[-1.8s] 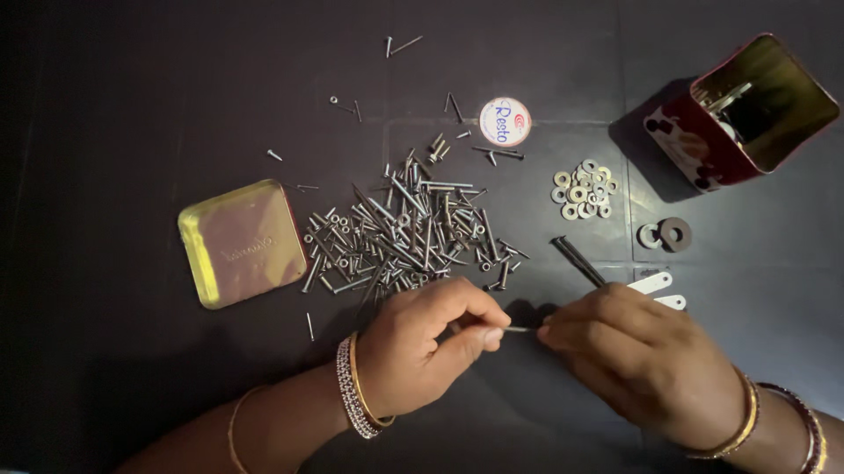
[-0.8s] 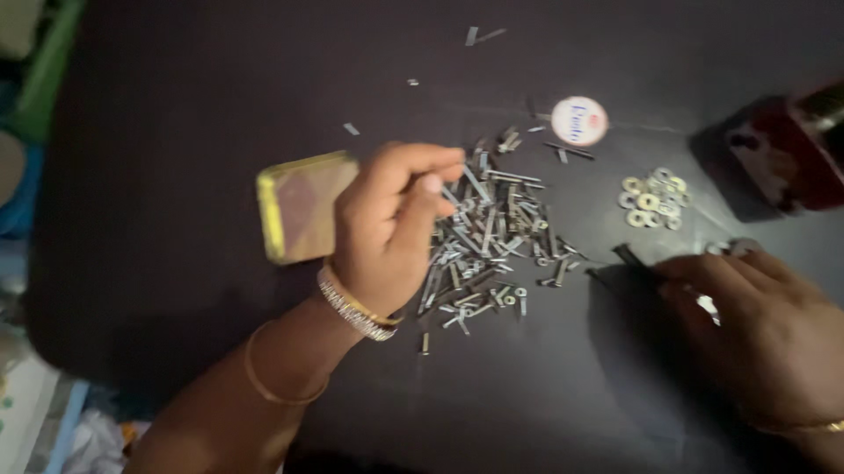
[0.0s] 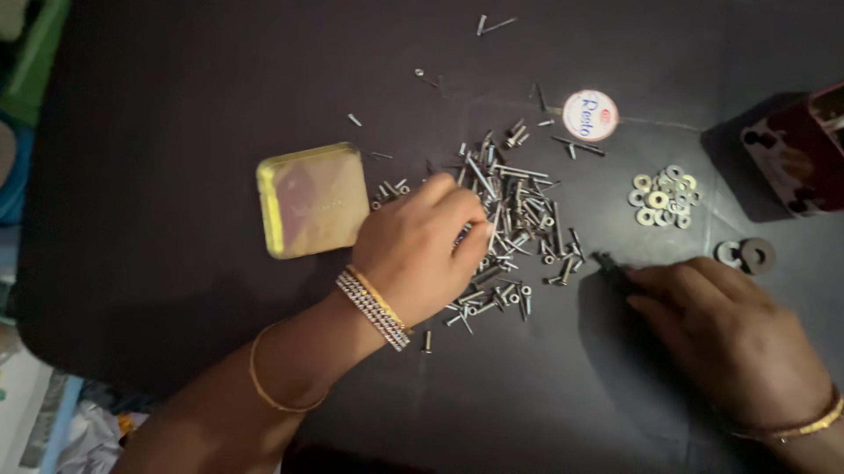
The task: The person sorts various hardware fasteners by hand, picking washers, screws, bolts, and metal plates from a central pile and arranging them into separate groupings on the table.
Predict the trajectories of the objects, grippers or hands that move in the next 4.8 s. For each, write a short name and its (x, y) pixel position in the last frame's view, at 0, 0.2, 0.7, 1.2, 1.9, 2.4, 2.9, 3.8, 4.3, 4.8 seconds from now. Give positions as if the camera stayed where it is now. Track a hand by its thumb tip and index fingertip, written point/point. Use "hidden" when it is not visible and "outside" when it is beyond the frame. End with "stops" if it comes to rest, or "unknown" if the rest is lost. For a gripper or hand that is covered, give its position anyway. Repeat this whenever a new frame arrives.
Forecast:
long dark nail: (617, 269) (634, 267) (644, 270) (654, 270) stops
long dark nail: hidden hidden hidden hidden (544, 312) (583, 337) (656, 281) (647, 270) stops
left hand: (489, 228)/(474, 225) (486, 221)/(470, 221) (456, 202)/(455, 196) (455, 254)/(441, 237) (537, 290)/(545, 263) (564, 334)/(564, 317) (512, 249)/(514, 237) (475, 241)/(489, 230) (492, 268)/(480, 267) (479, 276)/(475, 272)
right hand: (641, 308)/(640, 281) (657, 304)/(654, 274) (656, 303)/(671, 283) (614, 373)/(597, 343) (604, 372)/(596, 339) (605, 376)/(600, 356) (695, 309)/(700, 296) (687, 309)/(691, 301) (657, 304)/(665, 289) (639, 322)/(646, 306)

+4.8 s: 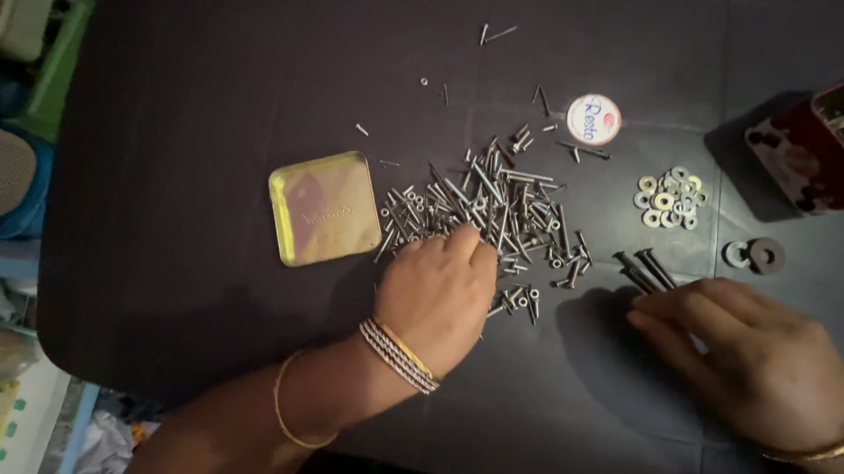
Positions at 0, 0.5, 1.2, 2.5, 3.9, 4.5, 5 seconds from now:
long dark nail: hidden (524, 318) (572, 353) (664, 268) stops
long dark nail: hidden hidden hidden hidden hidden (483, 197) (604, 332)
left hand: (481, 280)/(477, 277) (531, 288)/(514, 285) (557, 345)/(546, 328) (522, 263)/(529, 242) (477, 191)/(459, 191) (484, 221)/(469, 226) (573, 346)/(562, 331)
right hand: (645, 324)/(651, 309) (632, 339)/(631, 314) (613, 404)/(590, 374) (709, 306)/(708, 282) (608, 368)/(601, 345) (608, 374)/(597, 345) (613, 361)/(609, 330)

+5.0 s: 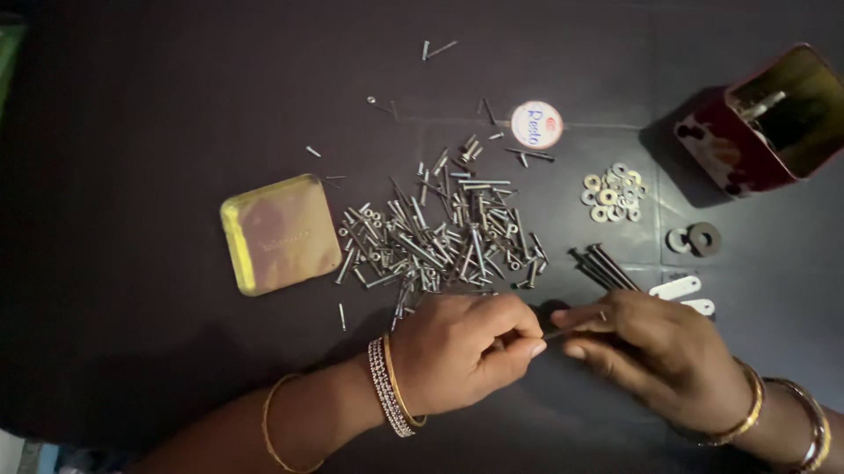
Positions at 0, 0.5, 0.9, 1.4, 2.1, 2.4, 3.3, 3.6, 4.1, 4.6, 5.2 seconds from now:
long dark nail: (567, 329) (588, 328) (647, 293) (620, 266) (617, 260) (614, 257) hidden hidden hidden hidden hidden
long dark nail: hidden hidden hidden hidden hidden hidden hidden hidden (466, 229) (531, 304) (633, 292)
left hand: (537, 347)/(525, 334) (539, 366)/(533, 334) (520, 337)/(523, 320) (510, 360)/(523, 342) (506, 379)/(505, 365) (503, 381)/(497, 368) (405, 236)/(416, 244) (410, 251)/(420, 252) (473, 239)/(464, 225) (509, 303)/(503, 292) (530, 354)/(543, 316)
right hand: (579, 355)/(572, 326) (609, 334)/(589, 317) (668, 291)/(647, 284) (665, 277)/(667, 252) (631, 287)/(629, 261) (646, 294)/(643, 271) (599, 330)/(582, 299) (600, 332)/(576, 300) (586, 331)/(565, 303) (573, 348)/(568, 322) (650, 313)/(641, 282)

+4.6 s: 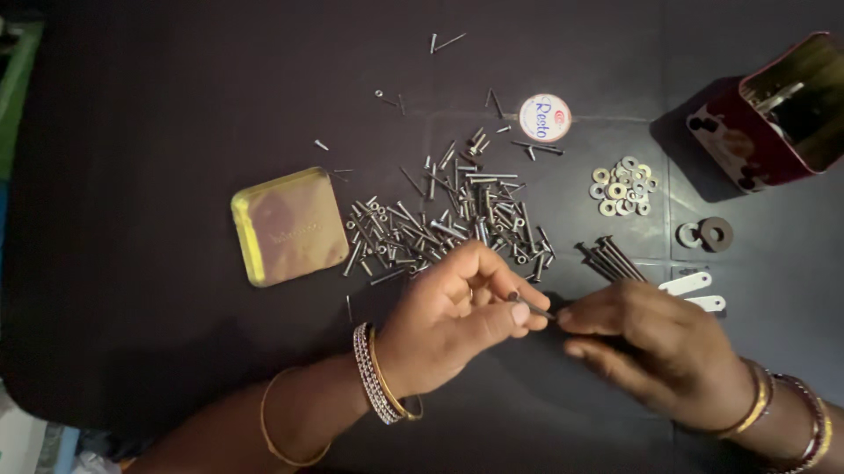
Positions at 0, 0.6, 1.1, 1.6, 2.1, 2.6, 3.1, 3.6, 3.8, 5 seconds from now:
long dark nail: (535, 309) (641, 299) (650, 249) (632, 259) (628, 255) (625, 258) (625, 258) (625, 258) (625, 258) hidden
left hand: (513, 309)/(507, 297) (534, 362)/(548, 323) (525, 345)/(527, 329) (522, 352)/(529, 335) (521, 358)/(530, 341) (520, 392)/(525, 378) (468, 285)/(449, 275) (474, 302)/(455, 286) (476, 295)/(455, 289) (383, 214)/(383, 198)
right hand: (579, 356)/(573, 329) (659, 321)/(650, 289) (687, 283)/(690, 269) (672, 293)/(670, 267) (688, 293)/(650, 254) (674, 287)/(646, 252) (599, 351)/(574, 316) (590, 361)/(562, 333) (591, 361)/(562, 333) (580, 335)/(569, 314)

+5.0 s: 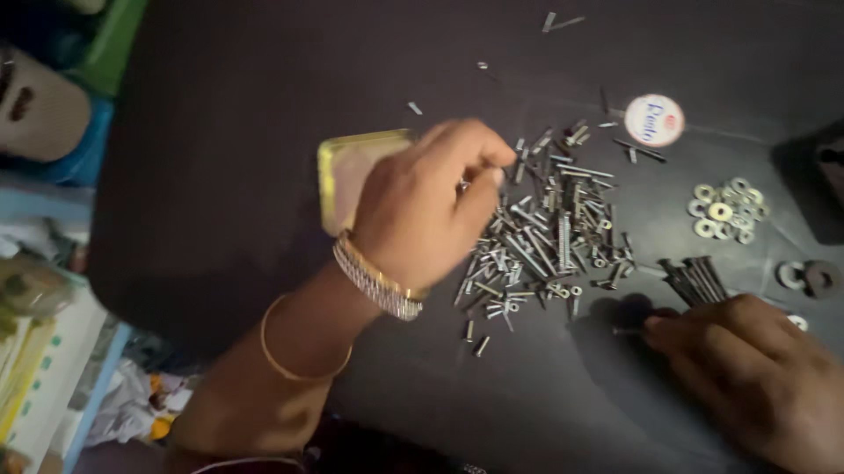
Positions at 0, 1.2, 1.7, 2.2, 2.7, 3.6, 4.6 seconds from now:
long dark nail: (633, 330) (668, 308) (801, 318) (779, 288) (735, 278) hidden hidden
dark screw: hidden (601, 301) (613, 318) (603, 324) stops
left hand: (499, 183)/(501, 168) (580, 304)/(577, 293) (625, 329)/(640, 300) (580, 266)/(603, 252) (579, 273)/(605, 257) (491, 137)/(503, 123) (436, 202)/(437, 201)
right hand: (663, 351)/(658, 326) (673, 349)/(671, 317) (816, 358)/(822, 338) (782, 318)/(786, 270) (750, 320)/(757, 291) (709, 335)/(729, 316) (649, 401)/(647, 377)

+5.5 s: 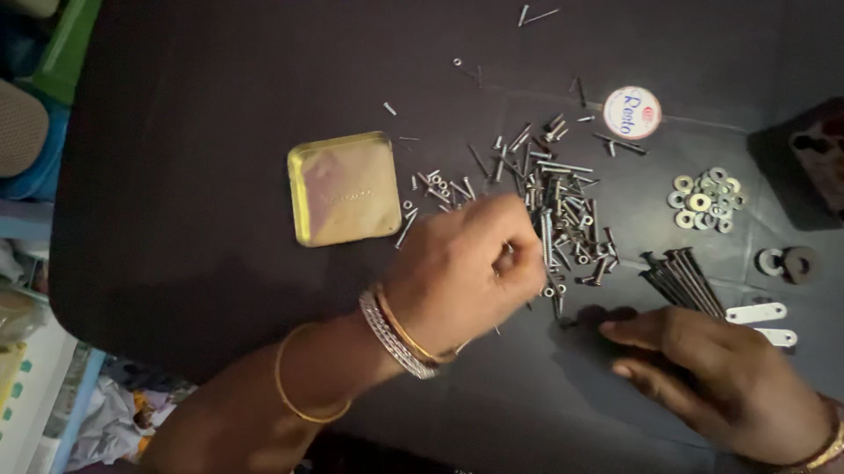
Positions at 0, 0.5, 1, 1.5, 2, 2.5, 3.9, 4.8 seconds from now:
long dark nail: hidden (615, 336) (751, 267) (709, 272) (704, 258) (704, 258) hidden hidden
long black screw: (620, 144) (620, 144) (620, 144) (620, 144) hidden hidden (703, 266) (704, 270)
left hand: (531, 249)/(513, 246) (593, 327)/(579, 320) (552, 243)/(553, 226) (540, 237)/(543, 222) (605, 194)/(616, 186) (615, 167)/(610, 163) (560, 240)/(572, 225) (516, 171)/(521, 158)
right hand: (627, 380)/(611, 332) (630, 380)/(626, 351) (758, 308)/(769, 293) (726, 313)/(732, 299) (705, 302)/(718, 268) (707, 303)/(711, 276) (727, 304)/(732, 275) (638, 377)/(602, 324)

